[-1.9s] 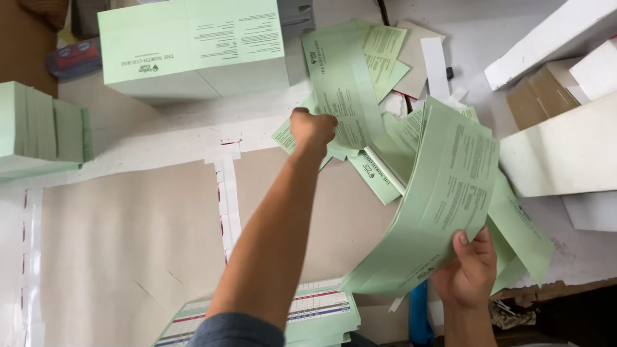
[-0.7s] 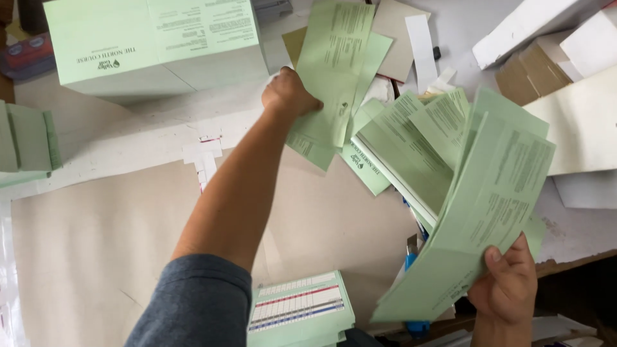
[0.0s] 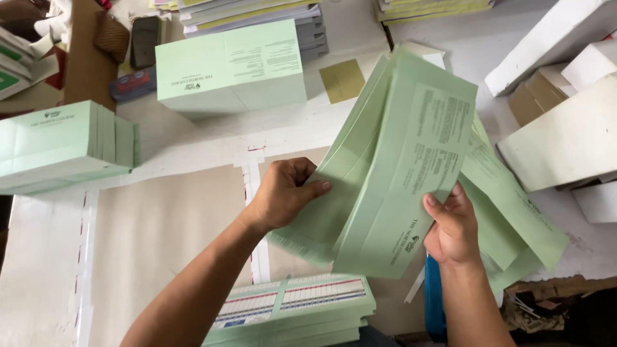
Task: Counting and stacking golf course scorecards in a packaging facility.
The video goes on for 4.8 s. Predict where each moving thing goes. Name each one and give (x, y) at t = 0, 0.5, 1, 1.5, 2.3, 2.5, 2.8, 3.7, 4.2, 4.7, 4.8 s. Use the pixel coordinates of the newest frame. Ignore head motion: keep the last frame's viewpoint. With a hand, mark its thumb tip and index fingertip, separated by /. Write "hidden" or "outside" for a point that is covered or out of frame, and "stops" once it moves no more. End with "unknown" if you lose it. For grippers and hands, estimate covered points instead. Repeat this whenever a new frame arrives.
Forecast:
thin bunch of green scorecards: (405, 169) (350, 284) (365, 212) (350, 166) (312, 208) (324, 229) (324, 174) (300, 270) (295, 282) (286, 304) (284, 310)
few loose green scorecards: (333, 183) (340, 217) (299, 202) (284, 194) hidden hidden hidden hidden hidden hidden hidden
large stack of green scorecards: (287, 308) (287, 308) (287, 308) (287, 308) (287, 308) (287, 308) (287, 308) (298, 305) (287, 309) (278, 330) (276, 335)
medium stack of green scorecards: (487, 227) (487, 227) (487, 227) (487, 227) (487, 227) (487, 227) (487, 227) (447, 185) (420, 209) (389, 231) (353, 237)
single green scorecard: (516, 202) (516, 202) (516, 202) (516, 202) (499, 171) (495, 179) (297, 227) hidden hidden hidden hidden
left hand: (325, 182)/(314, 184) (304, 206)/(299, 194) (282, 208)/(287, 201) (270, 204)/(261, 158) (280, 236)/(279, 211) (285, 249)/(292, 229) (278, 212)/(287, 213) (276, 311)/(285, 281) (272, 320)/(277, 288) (271, 329)/(276, 312) (268, 334)/(273, 317)
right hand: (434, 199)/(434, 174) (394, 261)/(383, 255) (351, 233)/(337, 220) (366, 206)/(365, 180) (514, 209)/(521, 189) (548, 205)/(551, 186) (343, 263)/(328, 249) (456, 191)/(472, 163) (446, 199)/(453, 182) (401, 217)/(425, 181) (379, 229)/(395, 191)

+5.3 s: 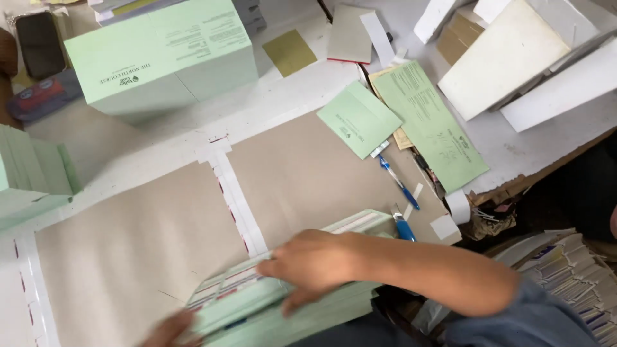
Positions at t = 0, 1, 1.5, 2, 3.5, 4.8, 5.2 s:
large stack of green scorecards: (284, 299) (282, 258) (287, 253) (281, 241) (285, 239) (296, 250) (297, 270)
left hand: (211, 328)/(201, 305) (174, 285)/(176, 247) (205, 276)/(175, 244) (216, 267)/(191, 240) (218, 268)/(192, 234) (225, 276)/(208, 248) (174, 293)/(214, 273)
right hand: (291, 305)/(268, 261) (373, 202)/(333, 181) (371, 187)/(332, 174) (363, 195)/(341, 172) (364, 228)/(350, 221) (350, 195)/(351, 149) (383, 197)/(352, 160)

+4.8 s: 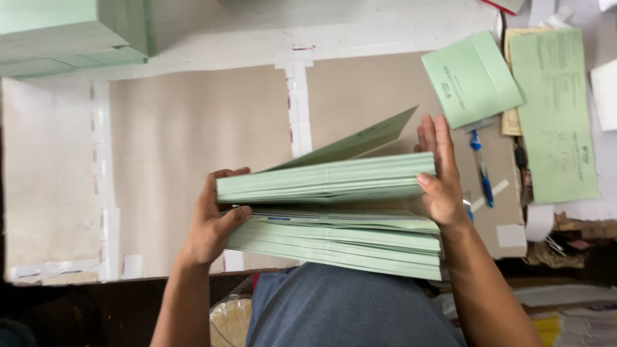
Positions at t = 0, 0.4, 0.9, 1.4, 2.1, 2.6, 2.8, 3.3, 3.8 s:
large stack of green scorecards: (328, 212) (322, 235) (318, 234) (312, 232) (366, 178) (363, 171) (369, 168) (372, 174) (374, 170)
single green scorecard: outside outside outside outside outside outside outside (536, 118) (551, 131)
left hand: (248, 210)/(239, 174) (192, 210)/(237, 201) (157, 229)/(211, 177) (238, 268)/(207, 194) (300, 110)/(277, 106) outside outside (537, 154)/(542, 146) (320, 79)/(293, 52)
right hand: (414, 176)/(437, 119) (461, 197)/(434, 134) (468, 246)/(417, 178) (405, 277)/(423, 194) (453, 186)/(442, 170) (441, 177)/(440, 174) (444, 178)/(443, 177) (446, 175)/(460, 165) (442, 183)/(451, 164)

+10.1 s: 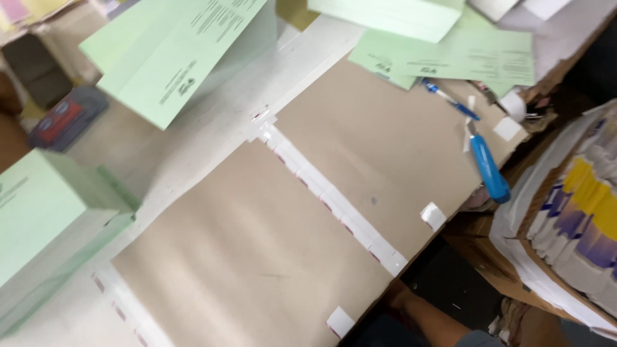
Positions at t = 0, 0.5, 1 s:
right hand: (380, 282)/(377, 273) (420, 291)/(422, 286) unknown

